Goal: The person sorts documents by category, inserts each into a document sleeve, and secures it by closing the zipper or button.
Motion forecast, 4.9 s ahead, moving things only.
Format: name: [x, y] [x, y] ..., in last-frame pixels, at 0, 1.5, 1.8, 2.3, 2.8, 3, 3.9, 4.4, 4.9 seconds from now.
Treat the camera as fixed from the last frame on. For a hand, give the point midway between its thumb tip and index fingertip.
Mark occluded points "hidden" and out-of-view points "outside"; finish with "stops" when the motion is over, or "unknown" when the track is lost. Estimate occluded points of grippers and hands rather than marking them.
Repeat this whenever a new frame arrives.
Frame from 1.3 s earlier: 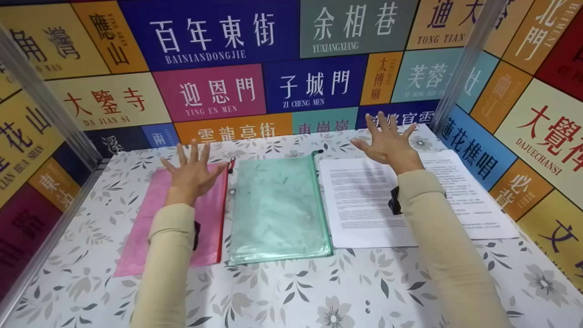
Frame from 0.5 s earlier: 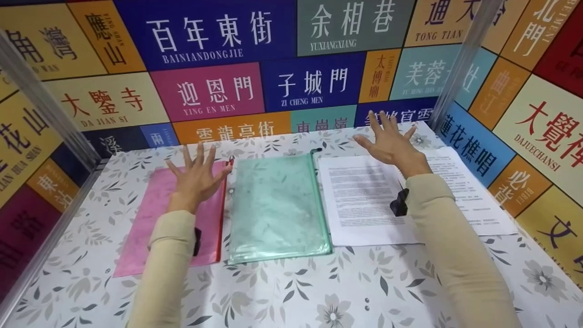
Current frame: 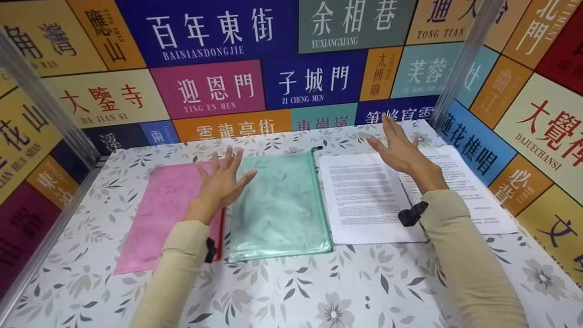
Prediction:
stack of white printed papers: [367, 196] [367, 196] [367, 196] [367, 196] [366, 196] [366, 196] [365, 196] [359, 187] [362, 180]
left hand: [254, 156] [321, 177] [325, 181] [327, 180] [333, 181] [332, 182] [329, 194] [324, 187] [321, 184]
right hand: [381, 122] [410, 156] [409, 163] [409, 173] [407, 175] [407, 178] [404, 181] [397, 173] [395, 168]

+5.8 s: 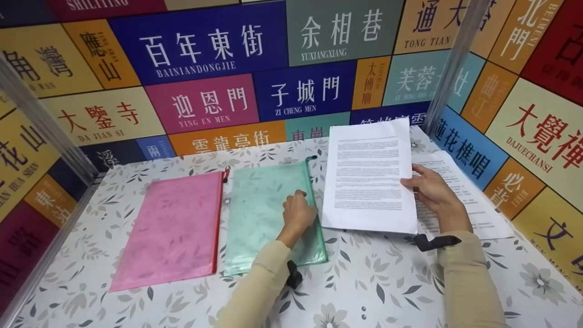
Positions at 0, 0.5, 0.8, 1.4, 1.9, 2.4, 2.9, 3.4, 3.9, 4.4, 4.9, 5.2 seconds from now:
stack of white printed papers: [370, 176] [375, 171] [376, 169] [374, 168] [373, 169] [371, 168] [368, 167] [368, 167] [366, 163] [354, 162] [346, 166] [343, 170]
left hand: [314, 197] [324, 203] [319, 204] [317, 200] [312, 199] [307, 195] [302, 195] [305, 195] [298, 193] [288, 190] stops
right hand: [407, 167] [412, 165] [413, 164] [412, 163] [411, 163] [409, 161] [407, 159] [408, 159] [406, 156] [394, 155] [385, 157] [381, 158]

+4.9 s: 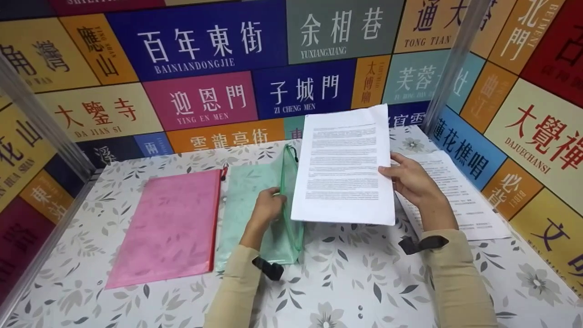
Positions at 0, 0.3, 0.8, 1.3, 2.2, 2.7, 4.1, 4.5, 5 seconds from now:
stack of white printed papers: [344, 165] [341, 169] [341, 177] [347, 187] [347, 187] [344, 187] [336, 187] stops
left hand: [289, 188] [291, 187] [292, 188] [303, 195] [298, 198] [287, 191] [292, 189] stops
right hand: [384, 156] [380, 157] [378, 159] [382, 166] [381, 169] [377, 169] [369, 161] [368, 159] [365, 156]

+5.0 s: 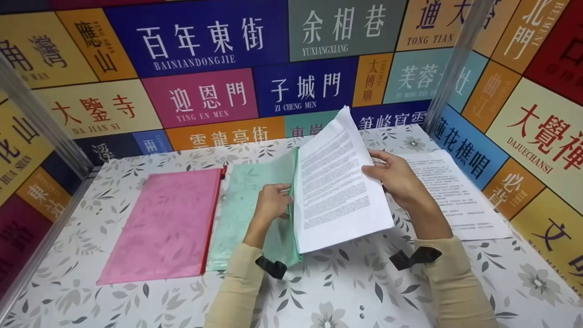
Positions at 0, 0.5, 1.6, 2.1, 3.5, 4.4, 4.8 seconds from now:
stack of white printed papers: [337, 184] [334, 186] [329, 188] [327, 190] [323, 187] [317, 186] [309, 186]
left hand: [297, 188] [295, 185] [299, 186] [297, 184] [295, 184] [290, 178] [291, 176]
right hand: [367, 155] [365, 157] [358, 160] [355, 161] [357, 163] [354, 162] [345, 167]

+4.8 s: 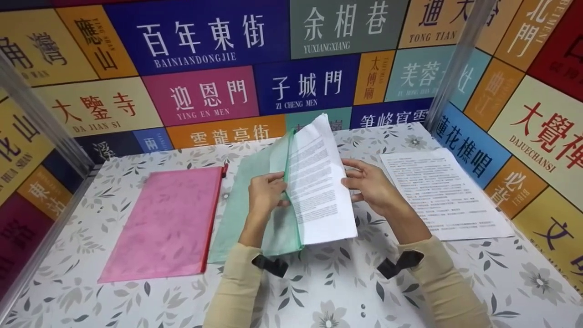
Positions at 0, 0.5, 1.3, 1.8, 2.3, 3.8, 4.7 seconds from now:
stack of white printed papers: [311, 185] [312, 187] [307, 189] [301, 191] [293, 192] [274, 196] [274, 198]
right hand: [347, 166] [347, 167] [343, 170] [336, 175] [329, 177] [310, 180] [309, 181]

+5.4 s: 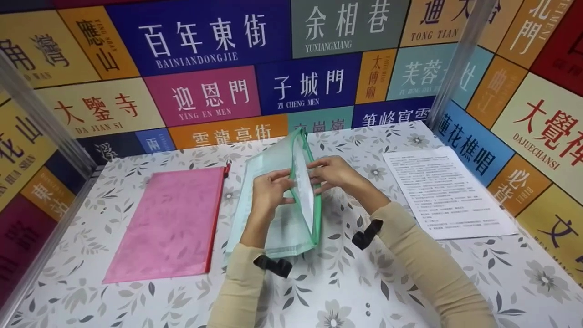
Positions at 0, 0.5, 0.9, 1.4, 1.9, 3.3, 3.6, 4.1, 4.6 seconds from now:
left hand: [299, 172] [297, 171] [297, 171] [298, 172] [299, 173] [316, 184] [323, 189] [316, 169] [318, 157]
right hand: [315, 165] [316, 152] [310, 137] [309, 120] [305, 116] [307, 129] [309, 133] stops

